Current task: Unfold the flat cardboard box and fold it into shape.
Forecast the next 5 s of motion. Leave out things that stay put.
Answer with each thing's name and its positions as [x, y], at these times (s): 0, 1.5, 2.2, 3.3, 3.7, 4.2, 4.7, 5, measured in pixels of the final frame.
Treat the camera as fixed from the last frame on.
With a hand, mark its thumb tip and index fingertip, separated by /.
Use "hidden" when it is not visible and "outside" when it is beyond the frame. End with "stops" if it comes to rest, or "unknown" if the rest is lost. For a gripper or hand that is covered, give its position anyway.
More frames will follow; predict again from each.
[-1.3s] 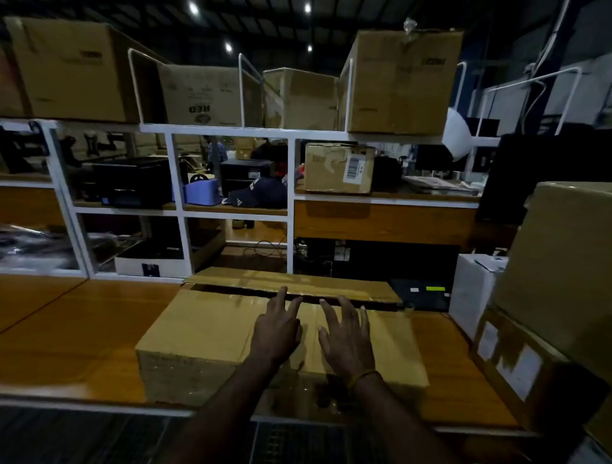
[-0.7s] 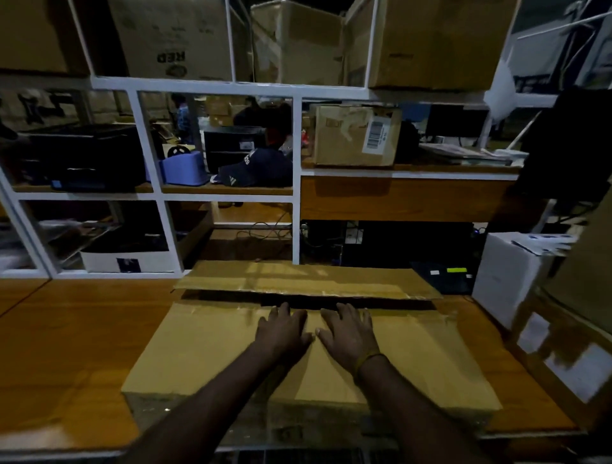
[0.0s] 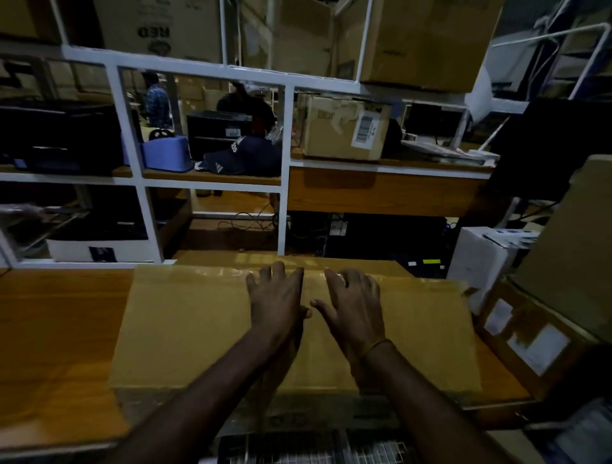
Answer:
large plain brown cardboard box: [296, 340] [302, 395] [298, 358] [305, 354] [309, 338] [308, 312] [303, 309] [303, 310]
left hand: [309, 306]/[299, 264] outside/[292, 425] [277, 429]/[282, 403] [302, 357]/[296, 316] [300, 306]/[294, 271] [292, 263]/[295, 229] [275, 269]/[280, 242] [276, 269]/[281, 240]
right hand: [317, 300]/[331, 272] outside/[325, 427] [311, 424]/[314, 410] [342, 348]/[348, 324] [339, 306]/[344, 270] [338, 267]/[338, 235] [337, 275]/[334, 250] [336, 275]/[332, 249]

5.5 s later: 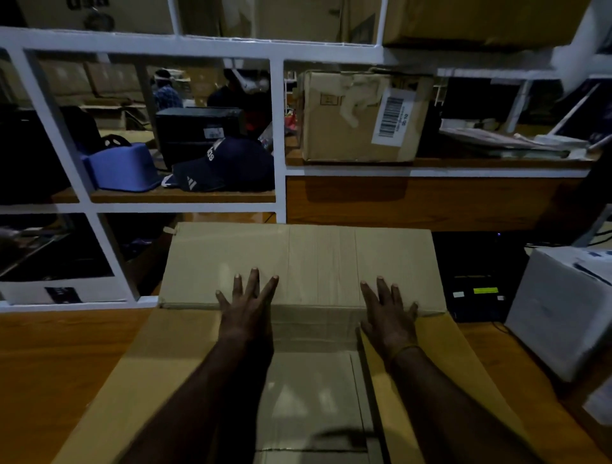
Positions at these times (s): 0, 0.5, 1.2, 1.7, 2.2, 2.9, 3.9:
large plain brown cardboard box: [306, 378] [308, 393] [307, 419] [307, 411] [301, 444] [320, 462] [348, 461]
left hand: [266, 314]/[273, 272] [264, 339]/[271, 300] [273, 337]/[274, 316] [274, 347]/[274, 310] [365, 412]/[365, 374] [520, 446]/[528, 382] outside
right hand: [362, 318]/[366, 280] [365, 337]/[366, 304] [336, 340]/[335, 327] [339, 374]/[338, 322] [381, 448]/[385, 395] outside/[561, 388] outside

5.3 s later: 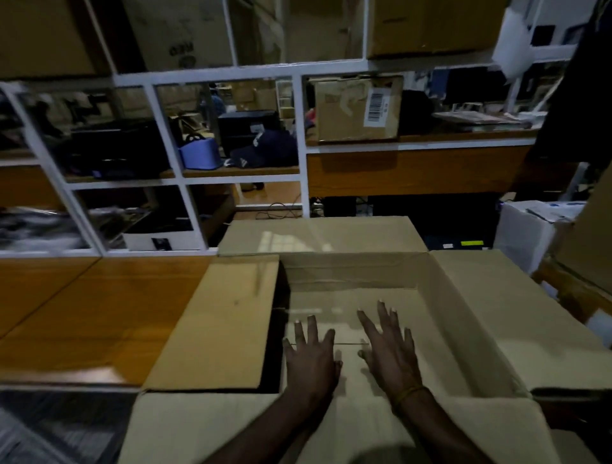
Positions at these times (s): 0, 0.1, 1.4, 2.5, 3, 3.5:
large plain brown cardboard box: [354, 330] [354, 330] [301, 332] [293, 327] [250, 359] [211, 396]
left hand: [335, 357]/[327, 325] [310, 366]/[302, 338] [154, 378]/[151, 353] [143, 345]/[148, 329] [136, 366]/[157, 342] [62, 403]/[95, 381]
right hand: [358, 348]/[358, 306] [330, 352]/[331, 310] [175, 343]/[148, 325] [152, 341]/[174, 320] [117, 404]/[140, 372] outside/[96, 433]

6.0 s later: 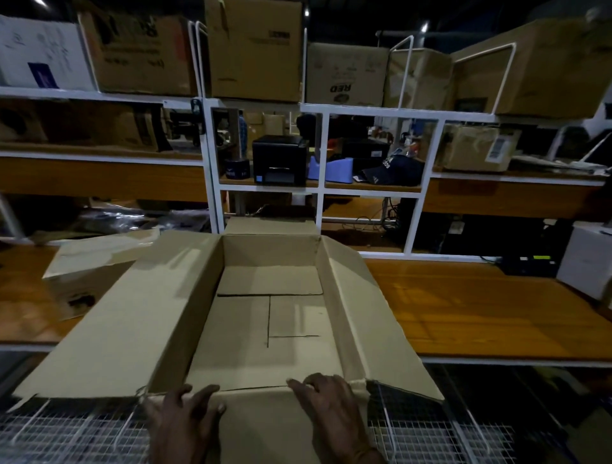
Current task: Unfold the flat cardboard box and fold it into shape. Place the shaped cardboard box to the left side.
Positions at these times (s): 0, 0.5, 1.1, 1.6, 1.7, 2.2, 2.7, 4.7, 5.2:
large plain brown cardboard box: [263, 320] [257, 305] [252, 305] [243, 298] stops
left hand: [225, 402]/[221, 394] [209, 351]/[209, 353] [256, 367]/[251, 352] [332, 367]/[331, 347] [347, 367]/[346, 346] [439, 355]/[440, 332] [568, 344]/[570, 325] unknown
right hand: [318, 442]/[285, 388] [292, 393]/[268, 350] [292, 368]/[291, 341] [348, 361]/[344, 341] [362, 359]/[358, 340] [452, 355]/[455, 333] [586, 356]/[597, 338] unknown

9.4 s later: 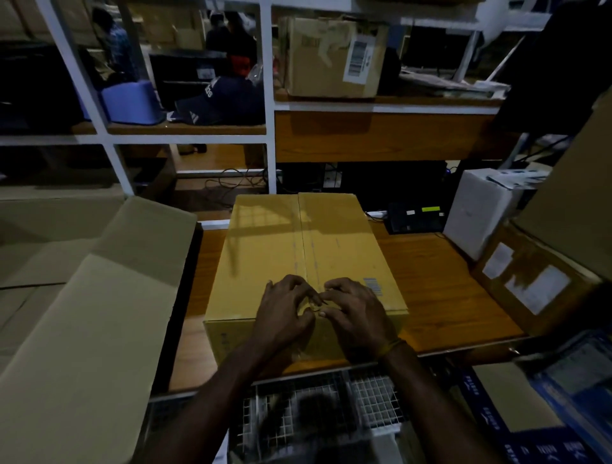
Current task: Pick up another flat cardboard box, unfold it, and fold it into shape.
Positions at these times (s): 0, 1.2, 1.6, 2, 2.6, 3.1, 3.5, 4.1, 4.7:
yellow cardboard box with blue logo: [304, 273] [334, 272] [313, 278] [326, 273] [322, 266] [303, 273] [299, 276] [306, 279] [326, 269]
left hand: [312, 309]/[316, 301] [402, 289]/[411, 281] [397, 291]/[406, 289] [376, 306]/[377, 295] [269, 314]/[268, 286] [209, 328]/[195, 304] [203, 328]/[191, 307] [242, 334]/[241, 313] [288, 315]/[282, 281]
right hand: [320, 306]/[320, 294] [403, 299]/[421, 282] [401, 299]/[404, 291] [384, 300]/[384, 289] [290, 301]/[274, 265] [241, 300]/[193, 290] [233, 307]/[194, 295] [277, 324]/[236, 297] [306, 298]/[307, 269]

